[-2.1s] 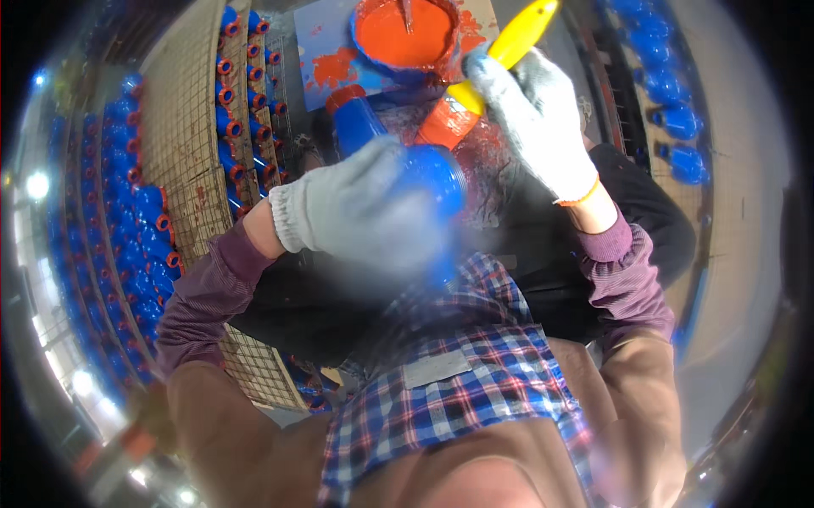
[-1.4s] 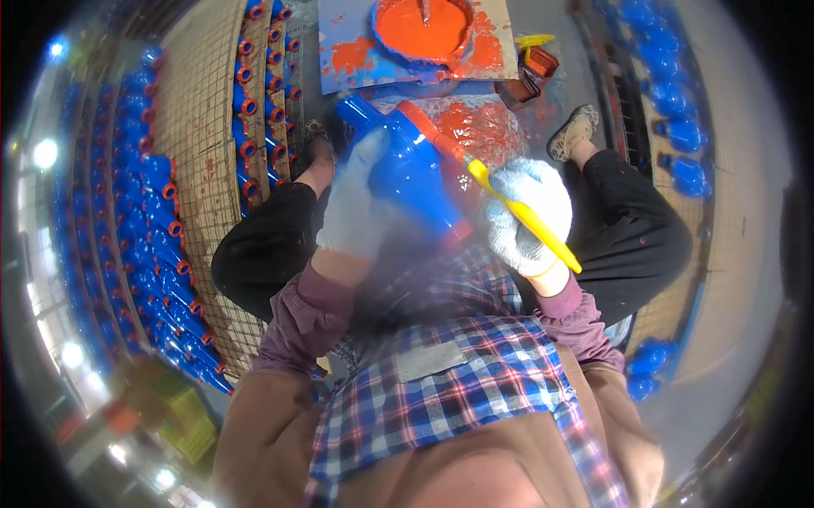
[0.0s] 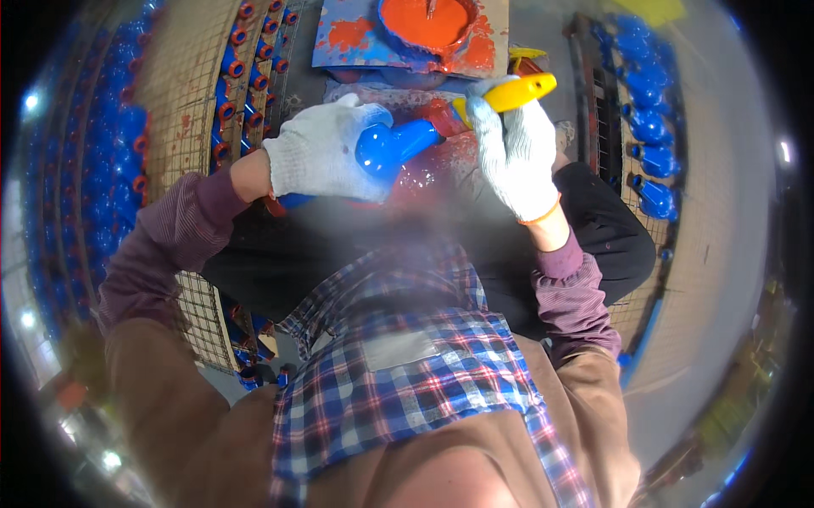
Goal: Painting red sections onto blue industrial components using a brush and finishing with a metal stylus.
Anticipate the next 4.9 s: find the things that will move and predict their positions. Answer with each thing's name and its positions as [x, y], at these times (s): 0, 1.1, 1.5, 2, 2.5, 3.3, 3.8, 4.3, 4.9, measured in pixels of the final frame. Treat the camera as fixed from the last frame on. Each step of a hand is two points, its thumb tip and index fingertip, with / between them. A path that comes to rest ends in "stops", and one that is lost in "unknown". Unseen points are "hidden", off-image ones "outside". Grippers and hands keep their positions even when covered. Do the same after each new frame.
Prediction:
blue valve body casting: [362, 155] [378, 170] [367, 169] [352, 147] [364, 166] [352, 130] [223, 63] [163, 75] [147, 116]
yellow-handled paintbrush: [490, 102] [544, 148] [555, 182] [493, 89] [487, 179] [552, 149] [526, 88] [492, 65] [432, 51]
left hand: [380, 186]/[386, 122] [338, 206]/[385, 126] [364, 221]/[386, 130] [361, 167]/[408, 127] [384, 191]/[390, 134] [293, 106]/[387, 102] [168, 66]/[217, 36] [174, 66]/[151, 74] [153, 89]/[140, 93]
right hand: [470, 104]/[472, 92] [540, 157]/[547, 135] [541, 187]/[558, 167] [482, 90]/[495, 91] [472, 175]/[481, 162] [545, 154]/[559, 133] [523, 98]/[528, 83] [488, 65]/[493, 53] [420, 63]/[421, 43]

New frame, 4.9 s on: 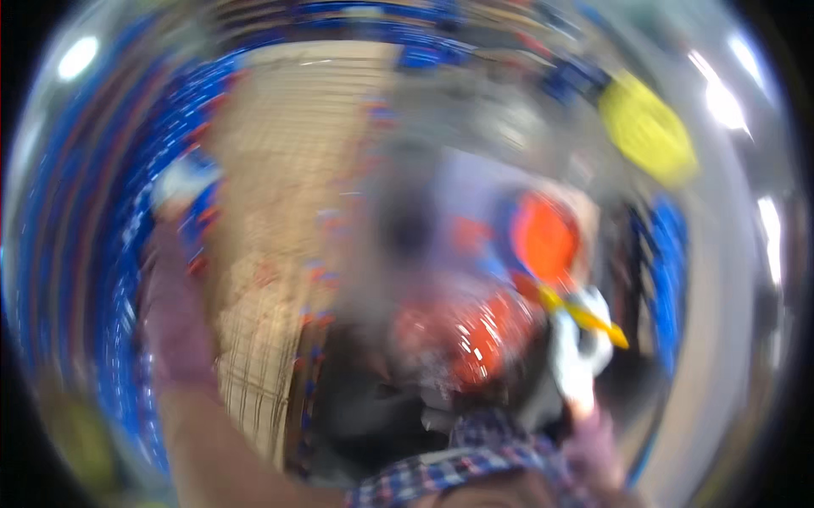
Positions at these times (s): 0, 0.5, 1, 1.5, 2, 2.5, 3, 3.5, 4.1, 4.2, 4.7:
blue valve body casting: [195, 203] hidden hidden hidden hidden [204, 177] stops
blue valve body casting: [616, 493] [616, 493] [616, 493] [605, 442] [579, 368] [499, 316] [445, 323] [436, 326] [456, 317] [461, 304] [529, 327]
yellow-handled paintbrush: [572, 310] [664, 375] [589, 482] [638, 457] [720, 433] [630, 317] [601, 282] [590, 267] [612, 321] [583, 351] [550, 380]
left hand: [211, 175]/[193, 168] [250, 233]/[218, 221] [310, 267]/[297, 251] [389, 256]/[377, 224] [645, 374]/[636, 374] [501, 310]/[555, 316] [433, 303]/[488, 305] [422, 309]/[480, 311] [478, 318]/[533, 318] [530, 349]/[548, 326] [576, 344]/[578, 322]
right hand: [558, 316]/[565, 299] [649, 386]/[662, 374] [578, 491]/[585, 482] [624, 460]/[628, 458] [687, 461]/[710, 443] [660, 317]/[633, 301] [603, 281]/[601, 271] [587, 265]/[590, 258] [610, 328]/[614, 313] [574, 367]/[585, 355] [623, 420]/[630, 412]

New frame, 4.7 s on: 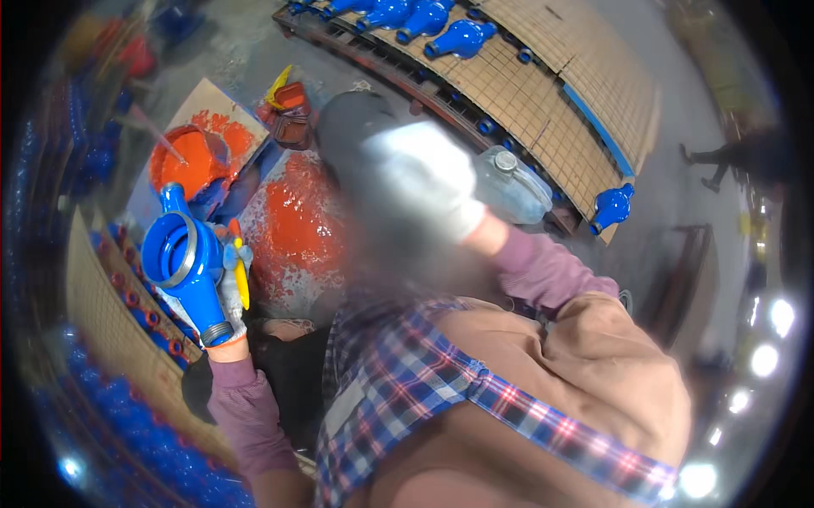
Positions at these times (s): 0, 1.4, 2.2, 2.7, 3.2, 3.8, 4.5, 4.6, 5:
blue valve body casting: [188, 264] [238, 240] [240, 248] [216, 252] [222, 238] [260, 265] [293, 268] [287, 263] [260, 277]
yellow-handled paintbrush: [239, 264] [259, 306] [262, 310] [252, 295] [257, 277] [256, 154] [258, 125] [269, 130] [258, 181]
silver metal flask: hidden [271, 264] [257, 246] hidden hidden hidden hidden hidden hidden
left hand: [200, 238]/[198, 218] [163, 283]/[185, 237] [172, 280]/[199, 245] [167, 297]/[194, 246] [167, 294]/[195, 234] [177, 322]/[213, 270] [249, 312]/[225, 279] [262, 311]/[215, 279] [240, 307]/[227, 268]
right hand: [394, 169]/[384, 159] [294, 277]/[222, 215] [282, 233]/[190, 195] [441, 189]/[442, 163] [344, 225]/[320, 211] [248, 161]/[244, 152] [250, 126]/[253, 121] [259, 122]/[262, 124] [238, 177]/[251, 170]

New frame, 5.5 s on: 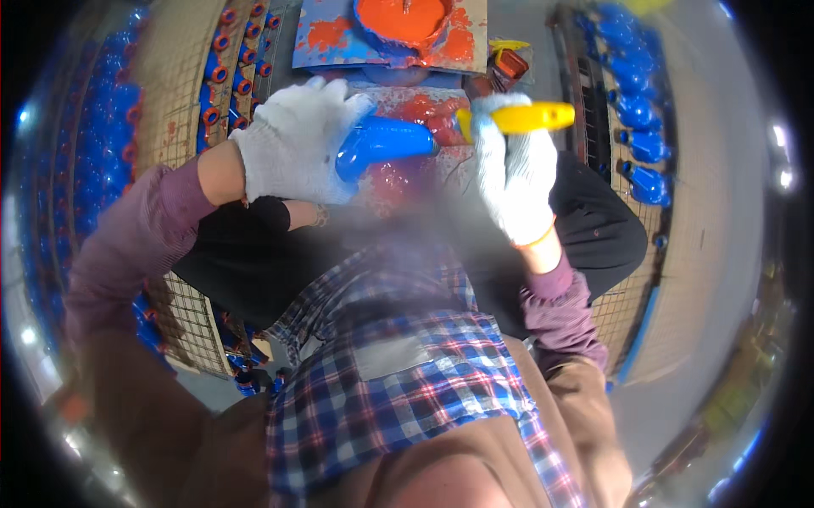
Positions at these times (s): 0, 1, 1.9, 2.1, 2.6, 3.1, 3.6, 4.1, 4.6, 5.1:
blue valve body casting: [350, 146] [357, 179] [361, 158] [354, 147] [362, 174] [376, 146] [350, 124] [324, 128] [357, 115] [380, 169]
yellow-handled paintbrush: [496, 121] [497, 137] [542, 180] [555, 150] [522, 145] [560, 132] [563, 105] [472, 18] [506, 35] [442, 62]
left hand: [342, 175]/[362, 106] [366, 168]/[420, 179] [358, 198]/[367, 110] [347, 174]/[365, 109] [359, 202]/[366, 147] [294, 107]/[387, 105] [291, 61]/[376, 75] [295, 95]/[326, 95] [357, 147]/[359, 77] [375, 213]/[407, 223]
right hand: [474, 120]/[478, 104] [493, 152]/[497, 134] [529, 189]/[544, 169] [551, 148]/[554, 131] [516, 149]/[522, 127] [564, 133]/[571, 116] [578, 102]/[574, 90] [458, 15]/[474, 21] [506, 24]/[509, 30] [438, 43]/[436, 54]

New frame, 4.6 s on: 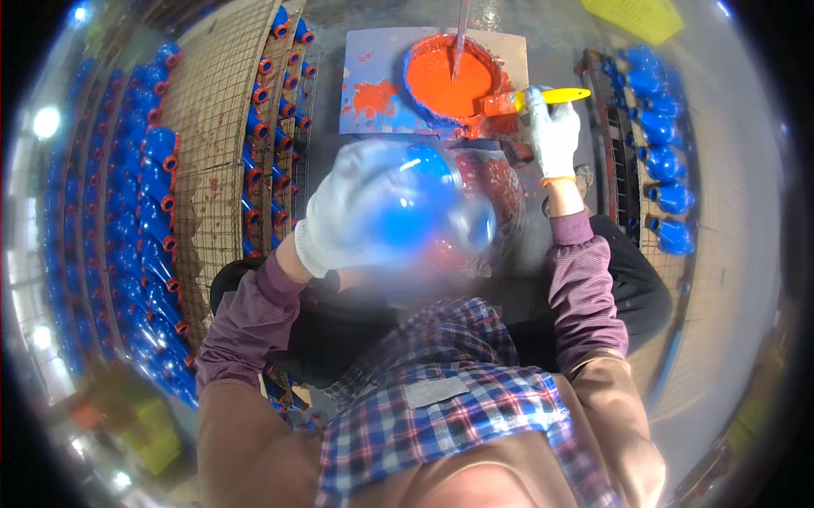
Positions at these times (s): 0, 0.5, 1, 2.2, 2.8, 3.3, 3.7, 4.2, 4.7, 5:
blue valve body casting: [413, 203] [429, 244] [427, 219] [418, 201] [421, 222] [421, 252] [413, 235] [431, 254] [427, 263] [413, 244]
yellow-handled paintbrush: [532, 99] [482, 144] [557, 189] [579, 166] [501, 140] [540, 186] [534, 188] [582, 201] [551, 230] [545, 228]
left hand: [409, 226]/[420, 179] [425, 281]/[455, 293] [430, 246]/[437, 195] [410, 172]/[420, 149] [425, 240]/[439, 187] [414, 221]/[434, 211] [407, 215]/[469, 217] [432, 258]/[442, 209] [424, 248]/[436, 210] [370, 203]/[414, 201]
right hand: [532, 90]/[534, 92] [479, 130]/[474, 133] [547, 190]/[550, 167] [564, 183]/[567, 166] [490, 145]/[498, 135] [532, 192]/[531, 175] [538, 201]/[538, 182] [573, 212]/[588, 190] [539, 239]/[551, 223] [537, 235]/[551, 219]

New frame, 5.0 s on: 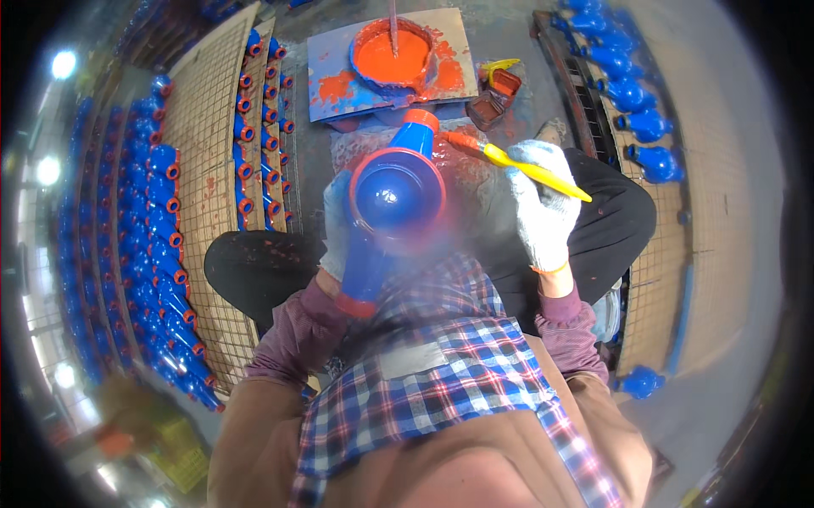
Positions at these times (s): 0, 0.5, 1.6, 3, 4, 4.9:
blue valve body casting: [392, 210] [376, 200] [296, 114] [278, 111] [365, 69] [312, 102]
yellow-handled paintbrush: [511, 163] [506, 147] [458, 51] [516, 73] [528, 64] [528, 64]
left hand: [341, 172]/[390, 170] [349, 176]/[421, 175] [250, 97]/[303, 83] [226, 93]/[282, 74] [350, 39]/[414, 44] [312, 79]/[327, 80]
right hand: [506, 173]/[514, 151] [500, 157]/[507, 135] [459, 50]/[465, 47] [534, 72]/[526, 79] [592, 310]/[585, 315] [492, 361]/[492, 360]

